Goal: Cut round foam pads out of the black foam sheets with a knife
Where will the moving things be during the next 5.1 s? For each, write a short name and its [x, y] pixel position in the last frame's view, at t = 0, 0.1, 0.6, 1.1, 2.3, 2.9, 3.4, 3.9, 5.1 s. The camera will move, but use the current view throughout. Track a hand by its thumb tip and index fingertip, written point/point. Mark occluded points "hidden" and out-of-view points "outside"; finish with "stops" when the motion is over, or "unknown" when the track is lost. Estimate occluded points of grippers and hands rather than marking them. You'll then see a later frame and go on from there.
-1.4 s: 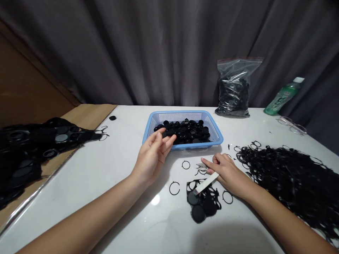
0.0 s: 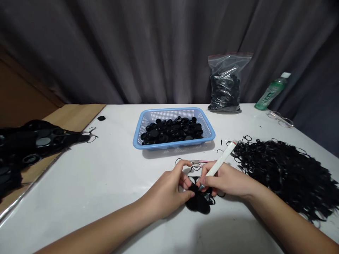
white-handled craft knife: [218, 164] [222, 161] [230, 156] [238, 166] [233, 153] [241, 158] [250, 168] [240, 164] [249, 167]
small black foam sheet: [200, 197] [199, 195] [197, 186] [198, 187] [204, 186] [201, 178] [202, 180] [200, 180] [205, 178]
round black foam pad: hidden hidden hidden hidden hidden hidden [190, 164] [190, 165] [188, 170]
left hand: [194, 192]/[194, 169] [196, 185]/[190, 164] [192, 170]/[183, 156] [192, 176]/[187, 161] [180, 165]/[183, 168] [199, 183]/[190, 176] [192, 168]/[193, 159] [193, 172]/[189, 160] [192, 168]/[191, 168]
right hand: [201, 182]/[203, 183] [201, 177]/[203, 179] [202, 165]/[207, 170] [201, 172]/[205, 178] [214, 159]/[222, 164] [209, 154]/[215, 161] [214, 158]/[214, 166] [207, 160]/[209, 170] [211, 155]/[210, 161]

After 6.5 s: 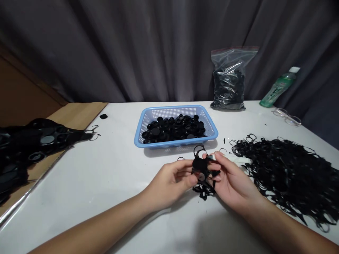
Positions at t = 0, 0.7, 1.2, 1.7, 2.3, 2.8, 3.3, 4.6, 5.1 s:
white-handled craft knife: [237, 160] [247, 165] [249, 166] [252, 170] [255, 179] [267, 194] [266, 188] [272, 173] [259, 180]
small black foam sheet: [204, 174] [202, 176] [202, 176] [201, 177] [206, 179] [207, 178] [208, 182] [215, 173] hidden
round black foam pad: [199, 165] [194, 166] [192, 167] [193, 169] [193, 171] hidden hidden hidden hidden
round black foam pad: hidden hidden hidden hidden hidden [199, 190] [197, 200] [196, 187] hidden
left hand: [200, 176]/[203, 167] [193, 168]/[198, 171] [198, 169]/[196, 173] [199, 172]/[197, 174] [196, 171]/[198, 171] [202, 195]/[199, 176] [198, 212]/[199, 200] [199, 207]/[202, 168] [156, 119]/[153, 115]
right hand: [213, 150]/[215, 155] [207, 161]/[210, 168] [207, 161]/[209, 168] [206, 164]/[209, 172] [211, 159]/[207, 161] [217, 164]/[215, 165] [216, 165]/[215, 166] [227, 152]/[226, 155] unknown

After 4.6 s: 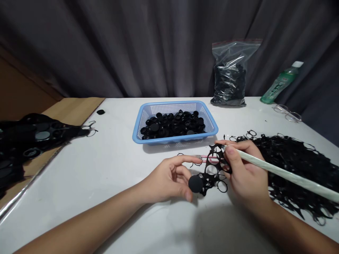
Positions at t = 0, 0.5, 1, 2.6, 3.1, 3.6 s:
white-handled craft knife: [273, 169] [258, 176] [249, 181] outside [226, 207] [226, 195]
pink thread snips: [206, 158] [206, 158] [206, 158] outside [210, 182] [213, 173]
left hand: [198, 203]/[201, 164] [154, 114]/[151, 111] [169, 185]/[167, 158] [232, 170]/[228, 164] outside outside

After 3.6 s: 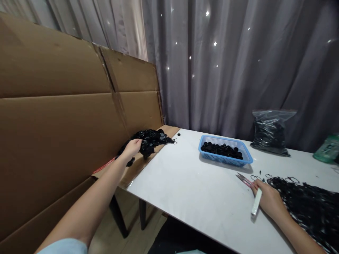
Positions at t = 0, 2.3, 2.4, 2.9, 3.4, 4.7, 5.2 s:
white-handled craft knife: [257, 202] hidden [257, 191] [260, 193] [260, 194] hidden hidden
pink thread snips: [247, 183] hidden [241, 171] [242, 172] [242, 173] hidden hidden
C-shaped black foam sheet: [137, 152] [195, 151] stops
left hand: [146, 139]/[147, 140] [215, 148]/[213, 137] [217, 149]/[215, 139] [218, 155]/[218, 142] [219, 154]/[220, 143] [166, 134]/[166, 132] [162, 118]/[161, 121]

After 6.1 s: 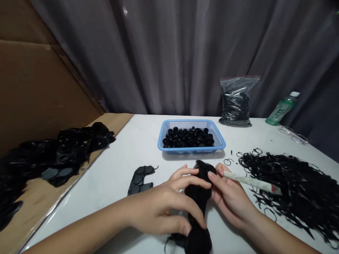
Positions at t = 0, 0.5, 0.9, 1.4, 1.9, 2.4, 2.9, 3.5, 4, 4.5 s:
white-handled craft knife: [252, 182] [256, 181] [254, 194] [254, 187] [250, 180] [253, 183] [241, 202] [249, 194] [252, 186] [251, 189]
C-shaped black foam sheet: [140, 182] [134, 185] [128, 166] stops
long black foam sheet: [197, 206] [196, 205] [195, 209] [192, 207] [191, 207] [191, 207] [191, 212] [193, 207] [192, 208] [190, 207]
round black foam pad: hidden hidden hidden hidden hidden hidden hidden [199, 177] [196, 175] [193, 170]
left hand: [195, 237]/[204, 231] [141, 175]/[148, 170] [168, 179]/[172, 152] [203, 173]/[199, 170] [206, 177]/[195, 163] [206, 178]/[196, 163] [207, 190]/[203, 165] [194, 176]/[201, 182] [197, 175]/[198, 174] [185, 168]/[195, 175]
right hand: [210, 172]/[220, 175] [222, 167]/[232, 174] [218, 177]/[227, 182] [238, 166]/[219, 169] [223, 169]/[227, 181] [223, 172]/[227, 183] [215, 180]/[212, 183] [215, 174]/[220, 186] [222, 171]/[224, 183] [220, 174]/[223, 188]

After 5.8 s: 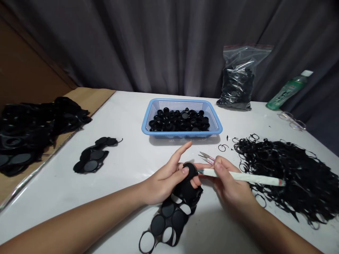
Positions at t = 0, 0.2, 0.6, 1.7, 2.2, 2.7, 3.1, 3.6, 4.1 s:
white-handled craft knife: [241, 176] [242, 177] [247, 178] [248, 187] [248, 189] [248, 187] [247, 176] [252, 169] [244, 172]
round black foam pad: [189, 171] [190, 171] [189, 169] [193, 185] [181, 153] [186, 144] hidden hidden hidden
left hand: [189, 167]/[191, 142] [189, 170]/[191, 143] [190, 169]/[190, 141] [198, 185]/[203, 184] [177, 146]/[184, 156] [172, 140]/[186, 142] [192, 161]/[183, 132] [196, 165]/[193, 155] [194, 169]/[184, 156]
right hand: [214, 162]/[215, 177] [216, 160]/[217, 177] [217, 162]/[218, 177] [210, 160]/[208, 168] [208, 162]/[207, 172] [208, 162]/[209, 173] [215, 156]/[216, 169] [226, 148]/[226, 159] [217, 157]/[219, 171]

